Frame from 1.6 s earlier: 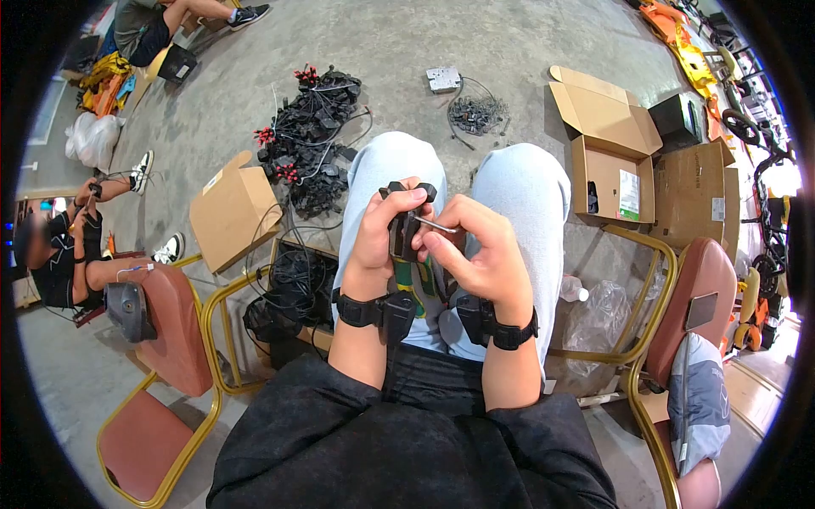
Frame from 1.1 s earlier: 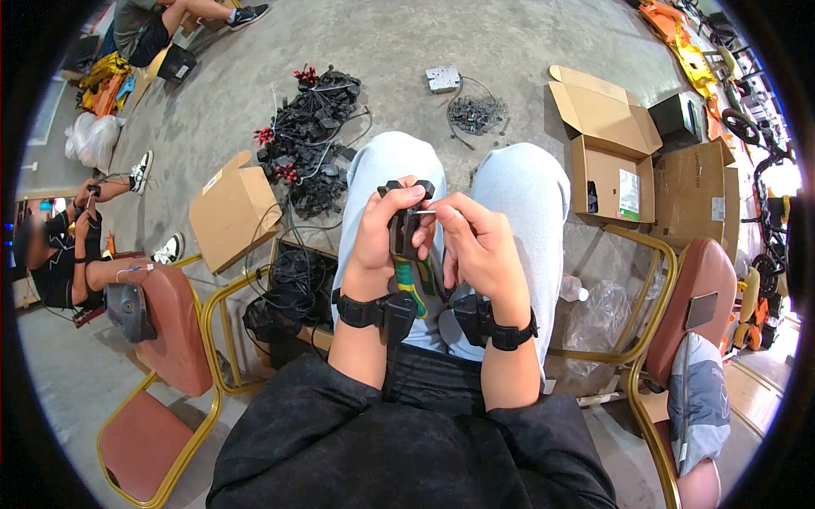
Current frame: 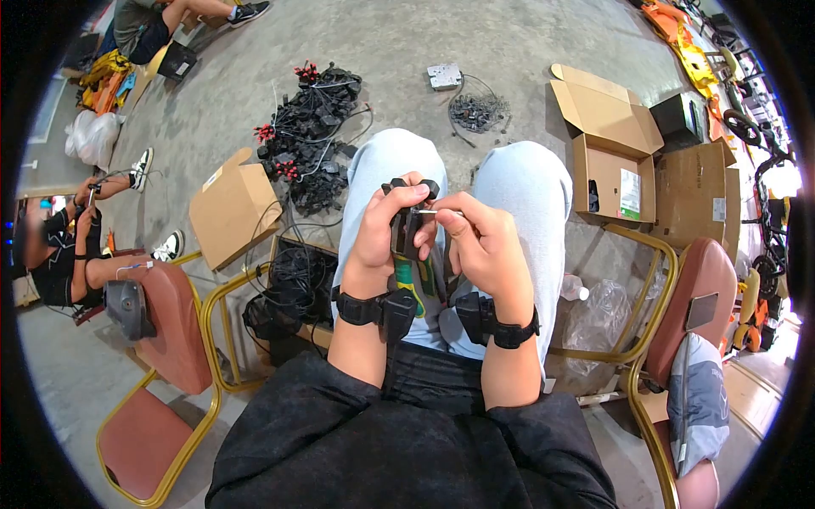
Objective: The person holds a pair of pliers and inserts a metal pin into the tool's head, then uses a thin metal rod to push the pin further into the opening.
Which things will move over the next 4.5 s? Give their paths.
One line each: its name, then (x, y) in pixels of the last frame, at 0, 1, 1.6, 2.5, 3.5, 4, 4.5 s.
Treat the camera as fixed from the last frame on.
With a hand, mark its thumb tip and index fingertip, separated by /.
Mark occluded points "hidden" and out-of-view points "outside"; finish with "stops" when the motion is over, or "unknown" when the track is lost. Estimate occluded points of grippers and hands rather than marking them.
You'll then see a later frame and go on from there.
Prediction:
right hand: (440, 219)/(435, 221) (442, 217)/(439, 211) (443, 229)/(438, 227) (449, 216)/(444, 218) (445, 220)/(439, 216) (447, 219)/(434, 222) (454, 208)/(444, 214)

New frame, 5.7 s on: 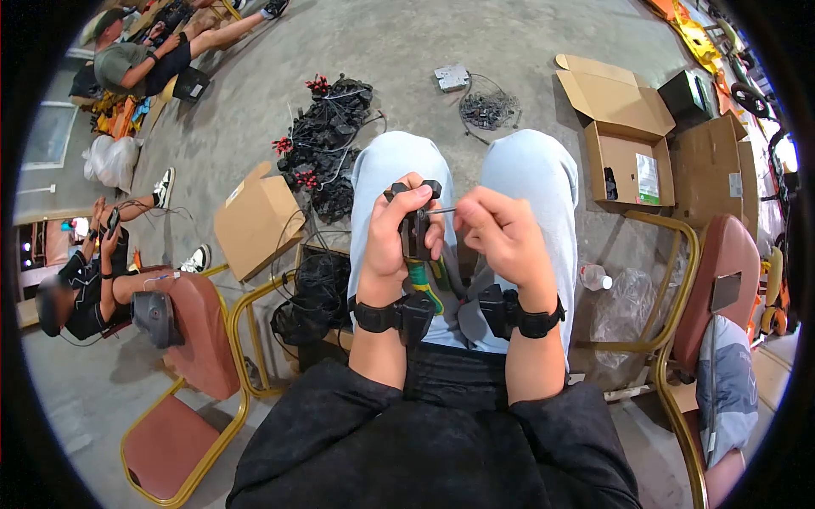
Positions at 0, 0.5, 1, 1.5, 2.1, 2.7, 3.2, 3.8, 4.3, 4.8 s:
thin metal rod (hex key): (442, 211) (434, 215) (434, 212) (437, 208) (442, 201) (443, 202) (453, 196) (442, 203) stops
left hand: (420, 186)/(419, 205) (417, 187)/(420, 206) (416, 186)/(418, 205) (418, 181)/(419, 200) (428, 174)/(427, 192) stops
right hand: (461, 209)/(456, 221) (451, 221)/(447, 212) (452, 219)/(451, 210) (455, 213)/(452, 207) (463, 202)/(458, 203) (462, 198)/(457, 206) (468, 195)/(461, 206) (459, 211)/(454, 197) (462, 207)/(457, 204) (460, 206)/(454, 193)

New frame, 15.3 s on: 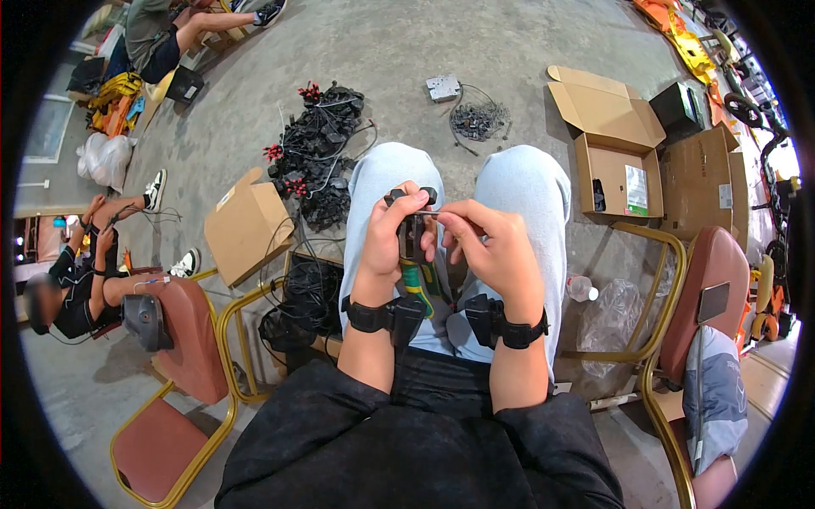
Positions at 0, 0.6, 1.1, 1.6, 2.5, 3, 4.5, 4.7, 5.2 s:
black plastic clamp-like part: (410, 224) (407, 224) (405, 232) (399, 234) (401, 230) (402, 231) (397, 232) stops
thin metal rod (hex key): (430, 213) (432, 220) (428, 227) (423, 230) (425, 226) (426, 224) (425, 222) (423, 226) (418, 225)
left hand: (417, 190)/(418, 208) (413, 190)/(415, 207) (413, 201)/(414, 219) (405, 199)/(407, 217) (410, 199)/(411, 217) (410, 200)/(413, 218) (404, 199)/(404, 219) stops

